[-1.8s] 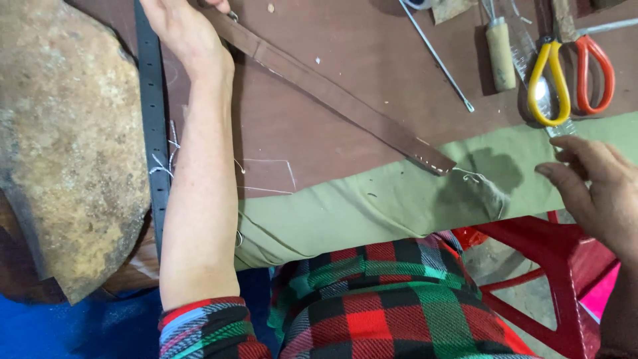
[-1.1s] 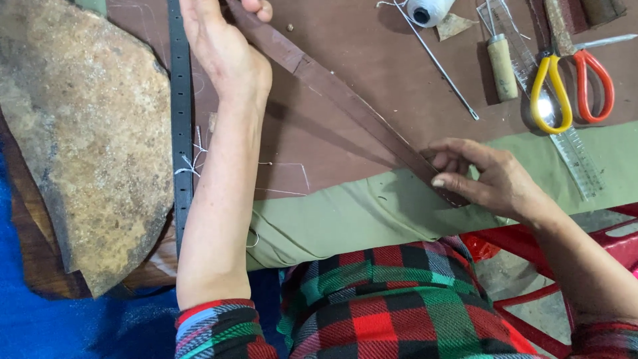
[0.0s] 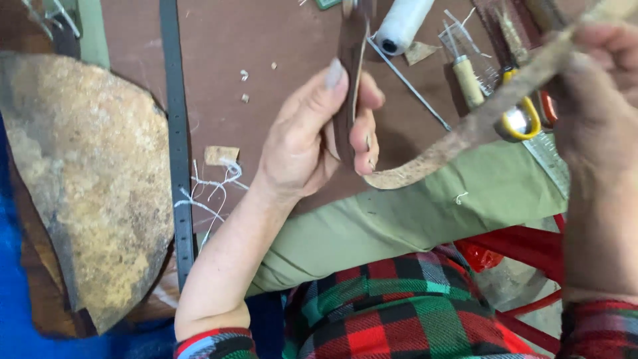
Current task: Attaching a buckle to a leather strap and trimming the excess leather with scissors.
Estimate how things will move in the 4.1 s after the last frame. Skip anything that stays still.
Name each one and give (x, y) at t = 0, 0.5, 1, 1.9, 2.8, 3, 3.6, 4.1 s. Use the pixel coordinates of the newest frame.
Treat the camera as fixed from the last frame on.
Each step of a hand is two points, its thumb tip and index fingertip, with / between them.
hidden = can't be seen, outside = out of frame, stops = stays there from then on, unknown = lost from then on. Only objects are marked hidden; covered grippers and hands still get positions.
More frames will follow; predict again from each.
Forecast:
brown leather strap with buckle: (384, 181) (339, 150) (341, 140) (335, 130) (349, 144) (350, 147) stops
left hand: (336, 74)/(375, 101) (297, 70)/(322, 90) (290, 72)/(320, 88) (298, 82)/(301, 75) (302, 87)/(306, 90) (305, 89)/(308, 91) (307, 80)/(310, 79) (317, 81)/(320, 77)
right hand: (562, 65)/(586, 35) (370, 19)/(375, 1) (360, 29)/(348, 35) (347, 54)/(330, 52) (354, 47)/(339, 42) (357, 48)/(340, 42) (353, 43)/(342, 34) (343, 54)/(329, 53)

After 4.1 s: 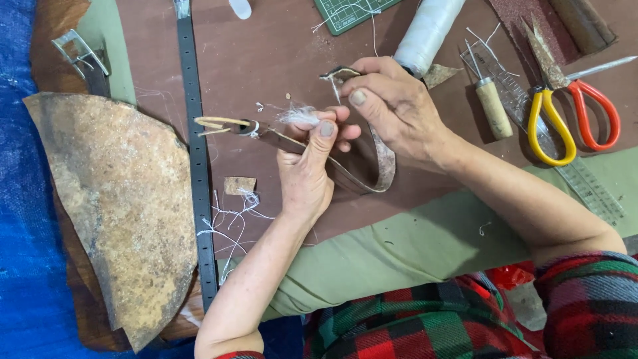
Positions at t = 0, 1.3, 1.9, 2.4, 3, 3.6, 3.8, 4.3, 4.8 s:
brown leather strap with buckle: (369, 188) (362, 186) (352, 182) (349, 192) (357, 193) (358, 201) stops
left hand: (330, 123)/(333, 117) (321, 113)/(312, 88) (311, 111)/(310, 105) (326, 121)/(313, 117) (319, 114)/(309, 112) (339, 123)/(331, 109) (343, 119)/(327, 95) (343, 114)/(325, 105) (311, 104)/(312, 95)
right hand: (356, 96)/(342, 92) (384, 118)/(376, 119) (372, 145)/(368, 143) (382, 161)/(379, 159) (355, 139)/(353, 136) (347, 134)/(339, 103) (353, 114)/(348, 103) (379, 60)/(375, 63) (376, 57)/(376, 64)

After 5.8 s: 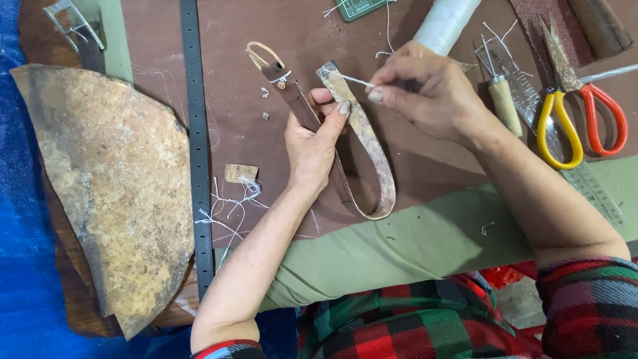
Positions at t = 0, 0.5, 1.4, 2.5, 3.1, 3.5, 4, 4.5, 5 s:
brown leather strap with buckle: (369, 215) (371, 218) (370, 218) (352, 145) (352, 137) (352, 137) (350, 138) (364, 170) (364, 168)
left hand: (345, 107)/(328, 95) (353, 106)/(332, 92) (350, 106)/(341, 99) (384, 163)/(385, 161) (383, 151)/(382, 156) (384, 151)/(382, 157) (382, 147)/(379, 154) (369, 131)/(373, 140) (346, 116)/(357, 125)
right hand: (371, 95)/(371, 90) (360, 116)/(358, 128) (360, 98)/(356, 69) (430, 57)/(422, 51) (389, 69)/(408, 48) (388, 72)/(404, 54) (402, 50)/(393, 44) outside/(437, 7) (390, 68)/(388, 51)

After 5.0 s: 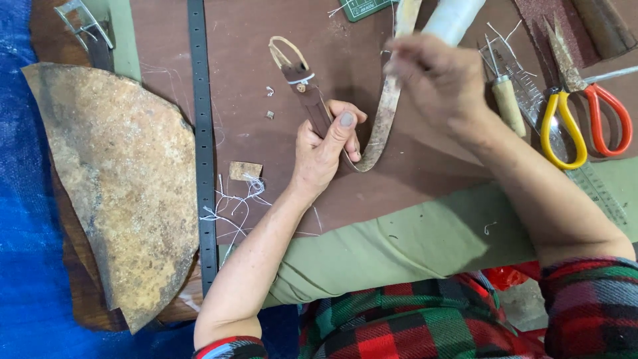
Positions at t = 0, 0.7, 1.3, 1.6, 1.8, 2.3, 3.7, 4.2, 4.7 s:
brown leather strap with buckle: (367, 165) (323, 122) (323, 121) (325, 121) (329, 110) (330, 122) (354, 136) (364, 138) (365, 160)
left hand: (350, 113)/(360, 122) (351, 114)/(348, 120) (354, 114)/(354, 117) (356, 118)/(356, 123) (365, 121)/(358, 126) (361, 122)/(358, 126) (383, 145)/(376, 162) (373, 151)/(368, 124) (344, 119)/(352, 107)
right hand: (393, 66)/(391, 49) (337, 153)/(329, 102) (336, 150)/(329, 107) (337, 148)/(331, 107) (334, 152)/(326, 115) (339, 144)/(333, 109) (357, 125)/(382, 102) (367, 125)/(395, 98) (360, 131)/(388, 105)

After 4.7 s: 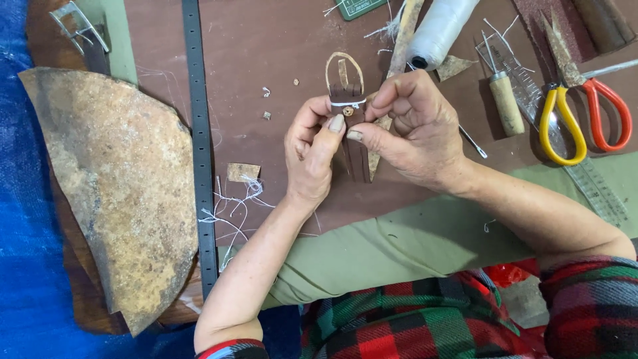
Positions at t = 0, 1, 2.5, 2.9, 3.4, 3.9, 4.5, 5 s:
brown leather strap with buckle: (361, 160) (370, 159) (361, 147) (357, 94) (419, 145) (390, 156) (373, 141) (373, 141)
long steel needle: (471, 140) (471, 140) (471, 140) (471, 140) (471, 140) (471, 140) (411, 50) (414, 100)
left hand: (338, 119)/(347, 106) (349, 124)/(347, 118) (344, 109)/(343, 97) (290, 42)/(289, 36) (324, 54)/(322, 63) (320, 86)/(307, 78) (310, 192)/(309, 179) (315, 196)/(315, 186)
right hand: (355, 131)/(382, 104) (370, 118)/(368, 113) (356, 125)/(358, 117) (381, 163)/(372, 142) (490, 229)/(483, 187) (426, 201)/(424, 181) (411, 119)/(416, 101) (381, 9)/outside

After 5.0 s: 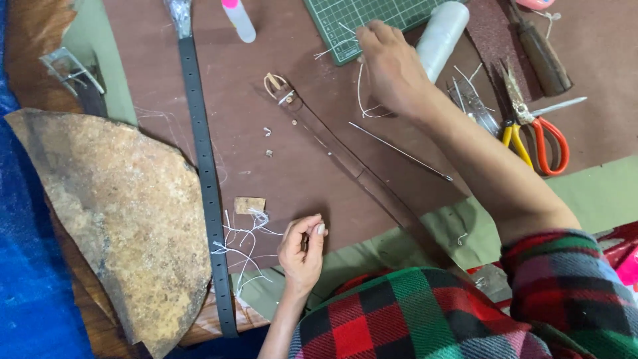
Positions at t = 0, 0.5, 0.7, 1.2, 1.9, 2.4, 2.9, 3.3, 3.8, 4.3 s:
spool of white thread: (440, 40) (440, 40) (440, 40) (440, 40) (440, 40) (440, 40) (440, 40) (440, 40) (440, 40) (413, 56)
long strand of white thread: (360, 92) (360, 92) (360, 92) (348, 94) (347, 90) (337, 104) (331, 112) (373, 126) (335, 168) (335, 168)
short piece of white thread: (337, 46) (329, 70) (343, 111) stops
left hand: (319, 227)/(318, 218) (317, 226)/(317, 217) (316, 229)/(315, 218) outside (256, 226)/(252, 233) (300, 301)/(301, 321) (246, 327)/(248, 346) (161, 303)/(184, 305) (191, 285)/(208, 281) (217, 260)/(232, 261)
right hand: (369, 60)/(367, 51) (352, 72)/(359, 72) (420, 64)/(422, 68) (370, 73)/(351, 66) (365, 85)/(369, 88) (340, 120)/(343, 97) (343, 116)/(343, 115) (384, 111)/(383, 113) (442, 73)/(440, 63) (405, 55)/(410, 35)

